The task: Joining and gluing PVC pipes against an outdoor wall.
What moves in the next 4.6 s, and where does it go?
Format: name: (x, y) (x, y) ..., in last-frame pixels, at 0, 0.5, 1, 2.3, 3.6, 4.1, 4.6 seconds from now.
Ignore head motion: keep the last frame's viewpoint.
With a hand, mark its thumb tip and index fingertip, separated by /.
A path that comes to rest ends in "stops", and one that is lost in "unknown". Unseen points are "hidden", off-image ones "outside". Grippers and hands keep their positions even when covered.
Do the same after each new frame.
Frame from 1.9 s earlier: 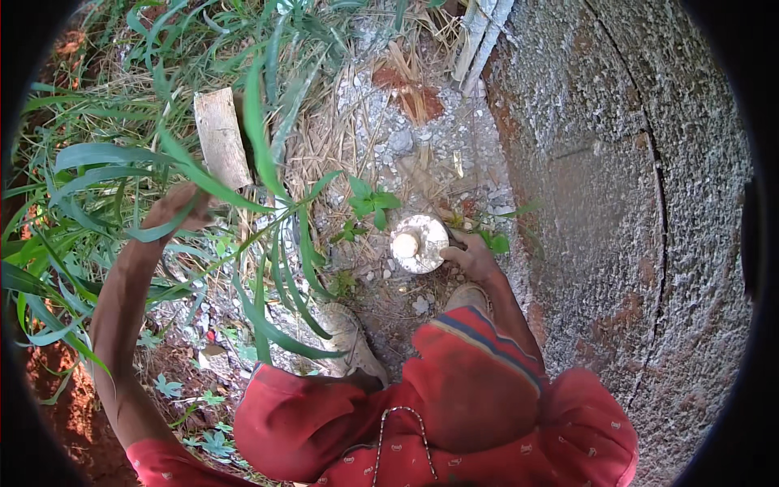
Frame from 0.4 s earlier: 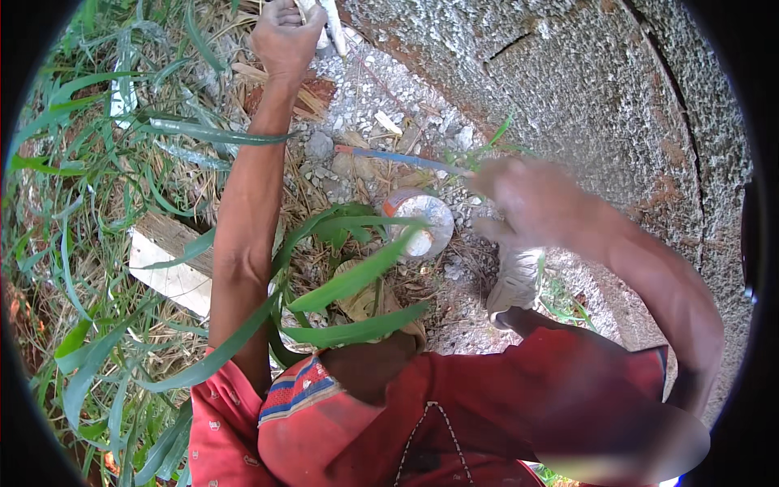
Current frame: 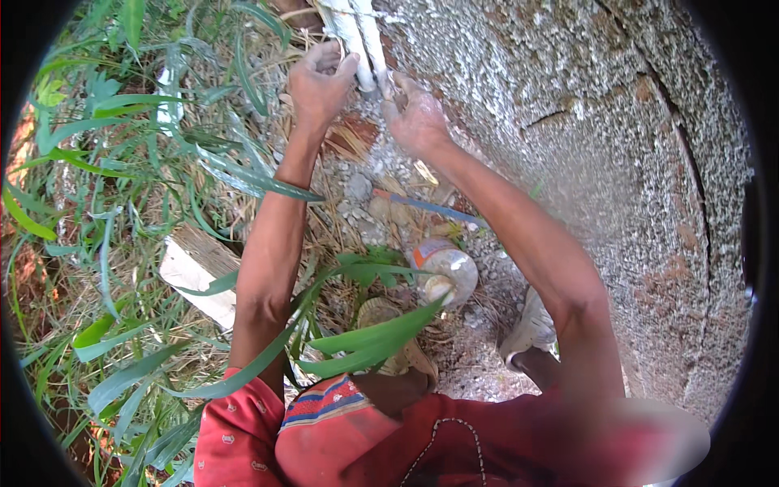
left hand: (357, 54)/(338, 47) (358, 97)/(340, 83) (374, 91)/(348, 90) (353, 70)/(356, 74) (301, 156)/(338, 135) (314, 120)/(345, 102) (331, 82)/(354, 71)
right hand: (383, 102)/(395, 78) (364, 82)/(374, 76) (357, 81)/(370, 78) (371, 97)/(360, 100) (363, 123)/(405, 88) (364, 124)/(394, 93) (336, 134)/(375, 113)

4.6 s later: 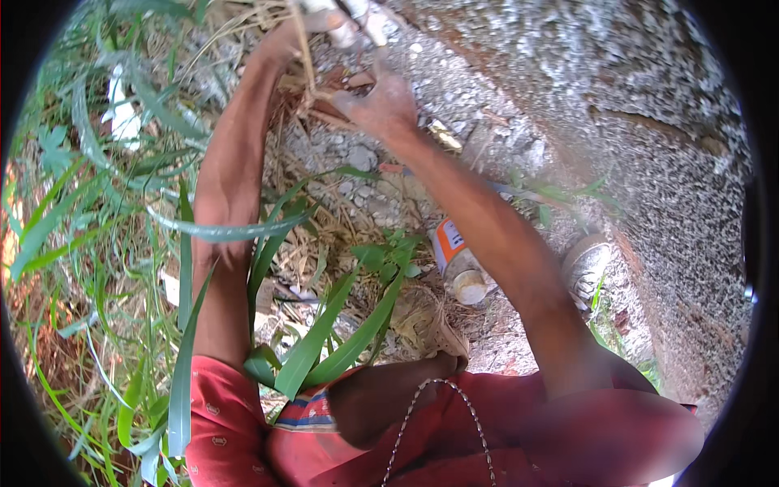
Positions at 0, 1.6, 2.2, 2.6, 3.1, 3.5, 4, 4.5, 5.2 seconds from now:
left hand: (314, 37)/(343, 16) outside outside outside outside outside outside outside outside
right hand: (335, 97)/(381, 61) (512, 459)/outside (484, 144)/(482, 126) (467, 73)/(441, 80) outside outside outside (479, 136)/(485, 153) (479, 168)/(484, 177)

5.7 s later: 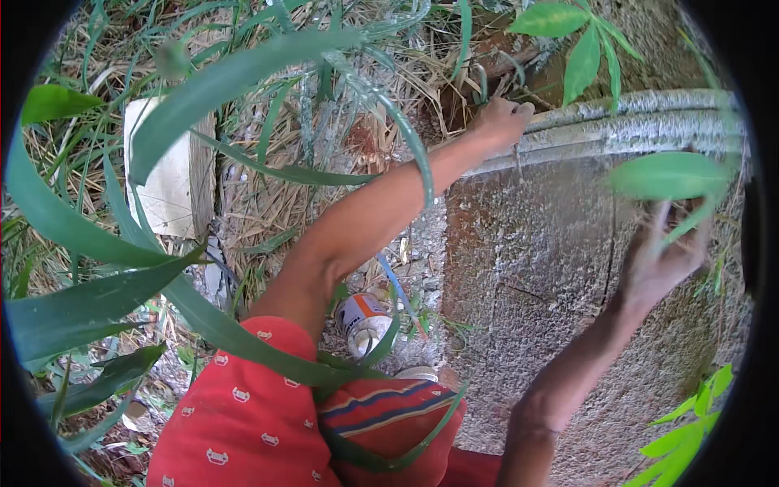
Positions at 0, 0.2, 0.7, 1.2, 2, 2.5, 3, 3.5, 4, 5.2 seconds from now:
PVC glue can with orange and white label: (364, 326) (364, 326) (364, 326) (364, 326) (364, 326) (375, 330) (425, 406) hidden hidden hidden
tan fist-sized stone: hidden hidden hidden hidden hidden (405, 284) (405, 284) (405, 284) (383, 296) (599, 327)
left hand: (524, 119)/(518, 122) (541, 98)/(542, 96) (536, 130)/(534, 129) (540, 127)/(532, 121) (511, 121)/(510, 126) (298, 257)/(285, 241) (341, 246)/(350, 229) (361, 259)/(374, 236) (353, 257)/(362, 232) (358, 258)/(382, 214)
right hand: (665, 184)/(685, 158) (721, 217)/(731, 184) (714, 251)/(720, 214) (677, 282)/(694, 240) (509, 310)/(525, 270) (367, 341)/(375, 316) (402, 375)/(415, 366) (378, 281)/(381, 269) (355, 279)/(371, 254) (564, 290)/(595, 286)

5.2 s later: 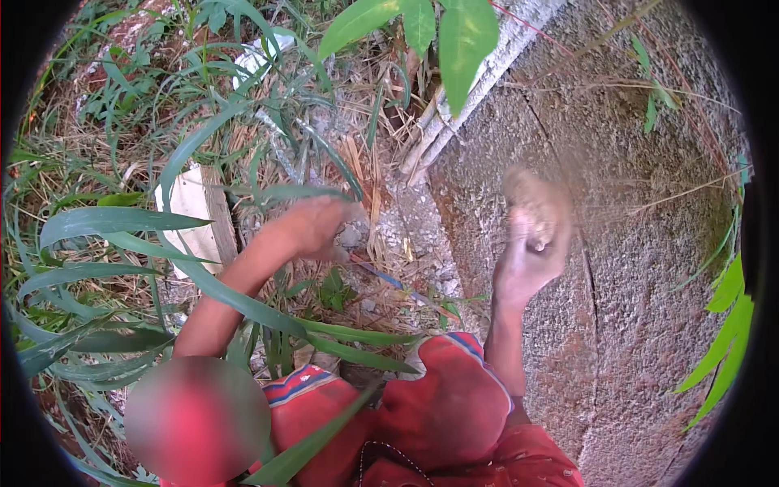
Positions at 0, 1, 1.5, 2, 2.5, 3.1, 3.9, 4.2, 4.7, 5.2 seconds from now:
tan fist-sized stone: (531, 205) (512, 135) (455, 136) (514, 112) (445, 130) (434, 240) (457, 314) (506, 235) (487, 144) (444, 133)
left hand: (343, 254)/(353, 214) (436, 152)/(439, 167) (431, 156)/(438, 171) (426, 160)/(436, 177) (426, 159)/(436, 175) (462, 149)/(452, 169) (450, 139)/(448, 149) (444, 145)/(430, 164) (322, 199)/(315, 221) (346, 208)/(339, 227)
right hand: (518, 206)/(559, 191) (494, 142)/(523, 126) (469, 148)/(503, 142) (487, 140)/(492, 116) (465, 146)/(492, 135) (440, 265)/(457, 248) (443, 328)/(461, 309) (481, 260)/(514, 234) (507, 160)/(525, 142) (481, 142)/(492, 135)

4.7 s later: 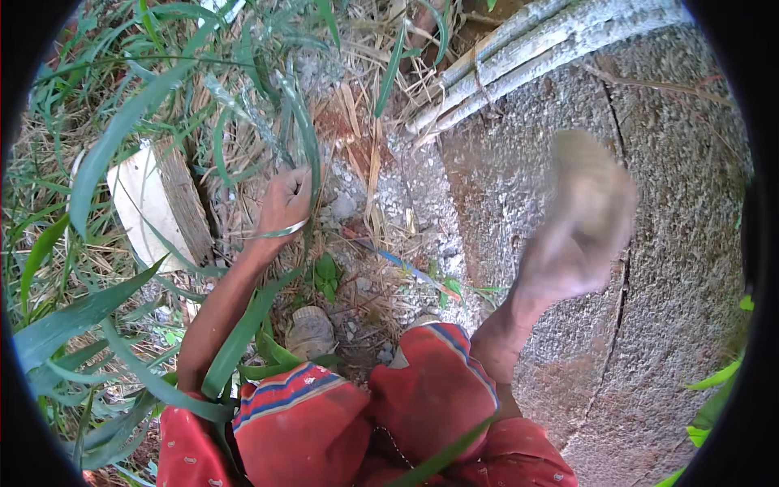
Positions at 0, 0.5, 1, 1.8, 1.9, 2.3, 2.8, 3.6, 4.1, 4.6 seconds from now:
tan fist-sized stone: (584, 173) (507, 121) (562, 140) (430, 290) (431, 292) (438, 287) (441, 293) stops
white PVC pipe with orange mark: (502, 37) (502, 37) (502, 37) (502, 37) (502, 37) (502, 37) (502, 37) (502, 37) (481, 69) (472, 60)
left hand: (317, 171)/(307, 196) (346, 181)/(337, 203) (404, 143)/(394, 165) (483, 104)/(469, 117) (486, 107)/(467, 128) (474, 96)/(459, 118) (469, 96)/(449, 117) (400, 90)/(393, 100) (428, 112)/(426, 82) (433, 108)/(424, 78)
right hand: (578, 174)/(604, 158) (537, 132)/(548, 123) (514, 125)/(525, 115) (425, 286)/(446, 265) (429, 284)/(448, 264) (434, 288)/(446, 270) (442, 288)/(453, 268) (409, 195)/(407, 172) (406, 134)/(398, 121) (406, 128)/(396, 121)

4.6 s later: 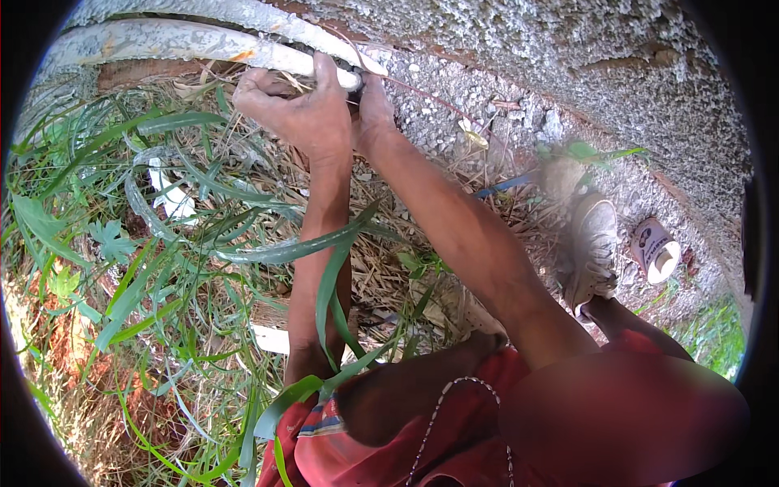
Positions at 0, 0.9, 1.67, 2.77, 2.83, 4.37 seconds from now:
white PVC pipe with orange mark: (219, 46) (268, 112) (267, 143) (347, 97) (339, 97) (265, 69)
left hand: (322, 59)/(270, 72) (328, 97)/(305, 103) (336, 124)/(320, 125) (355, 106)/(356, 96) (370, 100)/(367, 86) (377, 126)/(367, 113)
right hand: (362, 68)/(346, 78) (395, 109)/(386, 89) (394, 121)/(380, 112) (396, 113)/(397, 121) (396, 114)/(400, 122) (384, 119)/(383, 115)

